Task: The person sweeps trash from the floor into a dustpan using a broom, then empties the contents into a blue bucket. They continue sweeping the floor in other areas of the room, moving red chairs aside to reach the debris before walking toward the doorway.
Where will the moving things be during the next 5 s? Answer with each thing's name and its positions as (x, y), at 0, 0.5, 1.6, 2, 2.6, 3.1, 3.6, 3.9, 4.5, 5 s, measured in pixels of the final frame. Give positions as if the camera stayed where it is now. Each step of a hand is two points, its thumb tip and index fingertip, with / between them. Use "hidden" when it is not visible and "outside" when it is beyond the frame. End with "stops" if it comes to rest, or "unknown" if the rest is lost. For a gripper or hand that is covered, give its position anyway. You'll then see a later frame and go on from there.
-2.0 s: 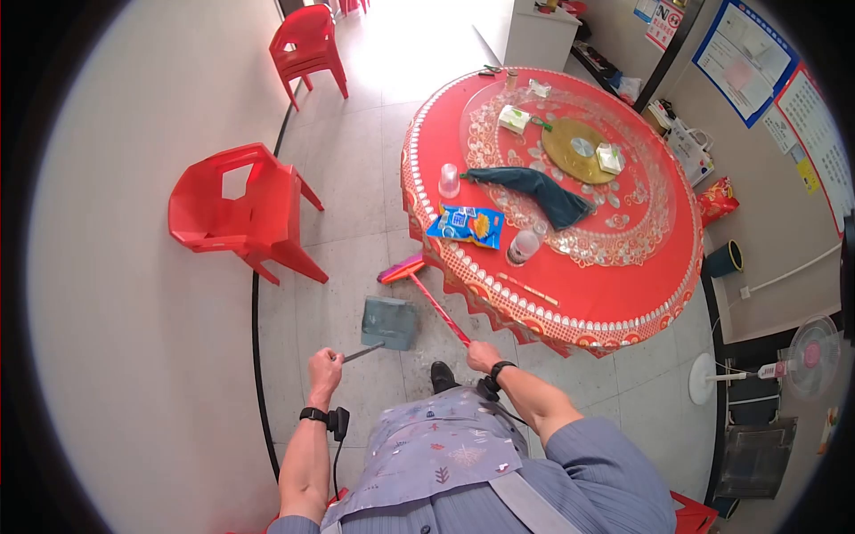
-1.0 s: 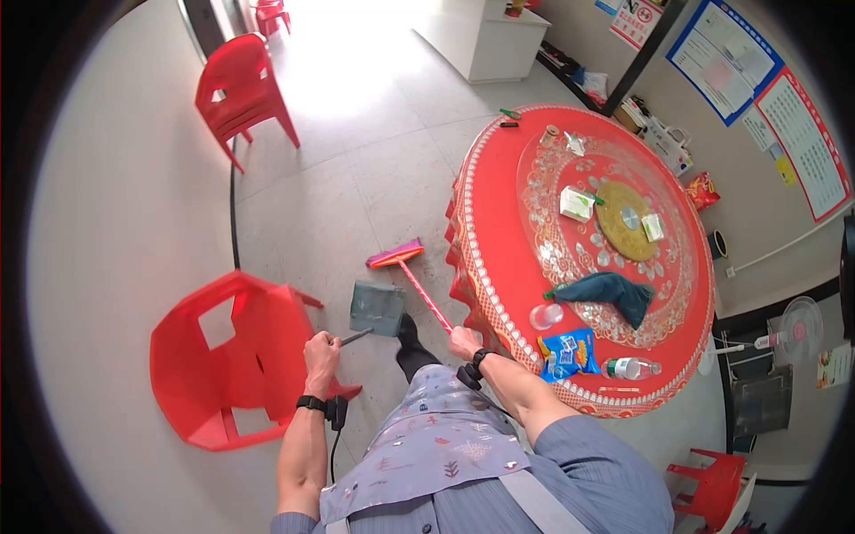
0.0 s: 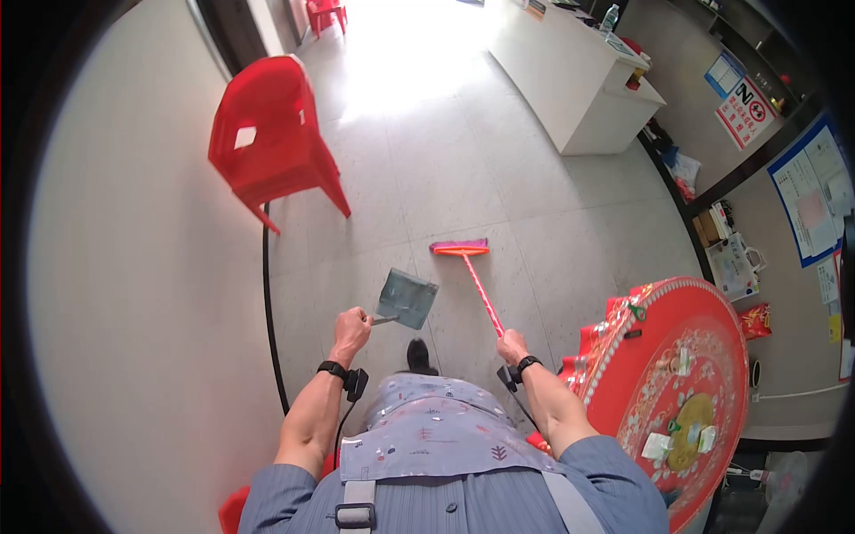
red broom with purple bristles: (477, 282) (488, 176) (511, 78) (486, 74) (501, 74) (593, 139) (625, 124) (597, 133) (563, 111) (511, 101)
gray-blue long-handled dustpan: (406, 299) (422, 173) (472, 86) (470, 85) (480, 89) (532, 102) (569, 112) (566, 111) (533, 97) (490, 98)
left hand: (372, 318)/(365, 320) (391, 178)/(385, 180) (462, 85)/(457, 87) (464, 82)/(460, 85) (468, 85)/(464, 86) (513, 91)/(509, 92) (550, 101)/(545, 101) (550, 101)/(545, 101) (519, 94)/(514, 95) (476, 96)/(471, 97)
right hand: (503, 339)/(503, 343) (502, 222)/(504, 229) (518, 97)/(521, 103) (515, 86)/(516, 90) (522, 91)/(523, 93) (595, 161)/(596, 168) (616, 136)/(613, 137) (593, 151)/(590, 156) (572, 132)/(575, 136) (517, 119)/(520, 120)

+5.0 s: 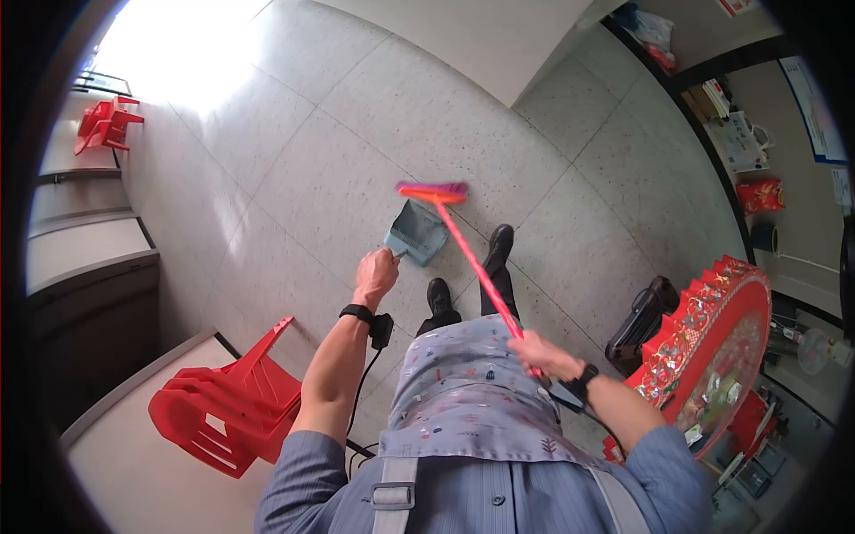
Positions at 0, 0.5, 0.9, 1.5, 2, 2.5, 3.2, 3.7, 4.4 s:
red broom with purple bristles: (468, 251) (507, 252) (490, 281) (443, 292) (354, 237) (283, 249) (255, 177) (254, 70) (205, 46)
gray-blue long-handled dustpan: (417, 234) (442, 244) (446, 246) (404, 264) (348, 302) (319, 295) (269, 252) (195, 194) (160, 99)
left hand: (397, 260)/(389, 262) (416, 268)/(408, 268) (422, 268)/(414, 267) (393, 291)/(386, 292) (353, 327)/(350, 332) (336, 337)/(339, 344) (279, 310)/(282, 318) (189, 227)/(191, 234) (147, 125)/(149, 130)
right hand: (514, 340)/(522, 349) (524, 354)/(533, 360) (533, 377)/(544, 383) (498, 369)/(509, 372) (449, 291)/(457, 290) (366, 227)/(375, 225) (342, 126)/(350, 123) (297, 65)/(311, 64) (233, 34)/(241, 33)

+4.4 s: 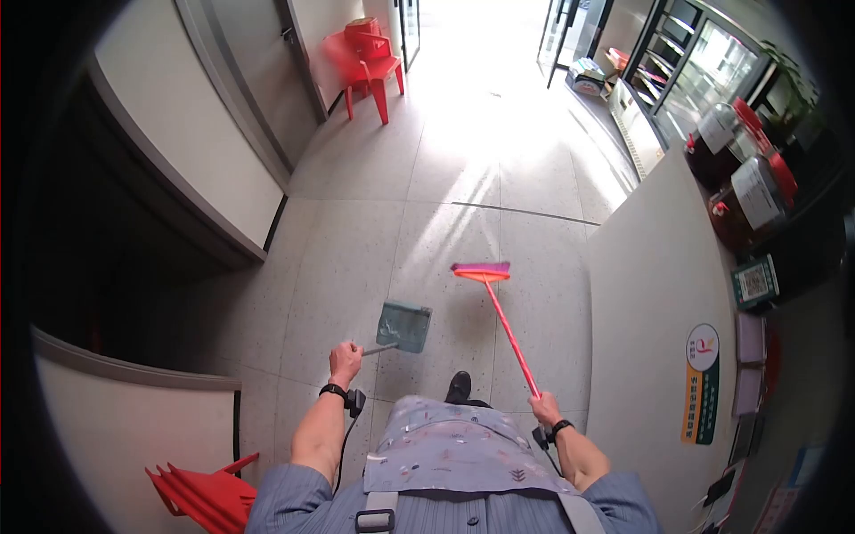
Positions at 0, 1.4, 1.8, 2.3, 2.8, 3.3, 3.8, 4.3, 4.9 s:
red broom with purple bristles: (505, 322) (538, 118) (539, 89) (536, 64) (525, 44) (524, 43) (517, 37) (527, 38) (524, 41)
gray-blue long-handled dustpan: (403, 327) (483, 96) (495, 79) (511, 57) (515, 47) (514, 45) (513, 45) (512, 47) (513, 52)
left hand: (361, 348)/(357, 351) (463, 94)/(458, 96) (478, 76)/(474, 78) (499, 55)/(496, 57) (510, 47)/(508, 49) (512, 44)/(510, 46) (512, 45)/(509, 47) (511, 48)/(509, 49) (510, 52)/(507, 54)
right hand: (532, 397)/(535, 402) (562, 142)/(564, 149) (560, 106)/(562, 111) (557, 74)/(560, 79) (548, 51)/(551, 55) (549, 48)/(553, 50) (543, 41)/(547, 43) (556, 38)/(559, 38) (554, 42)/(556, 42)

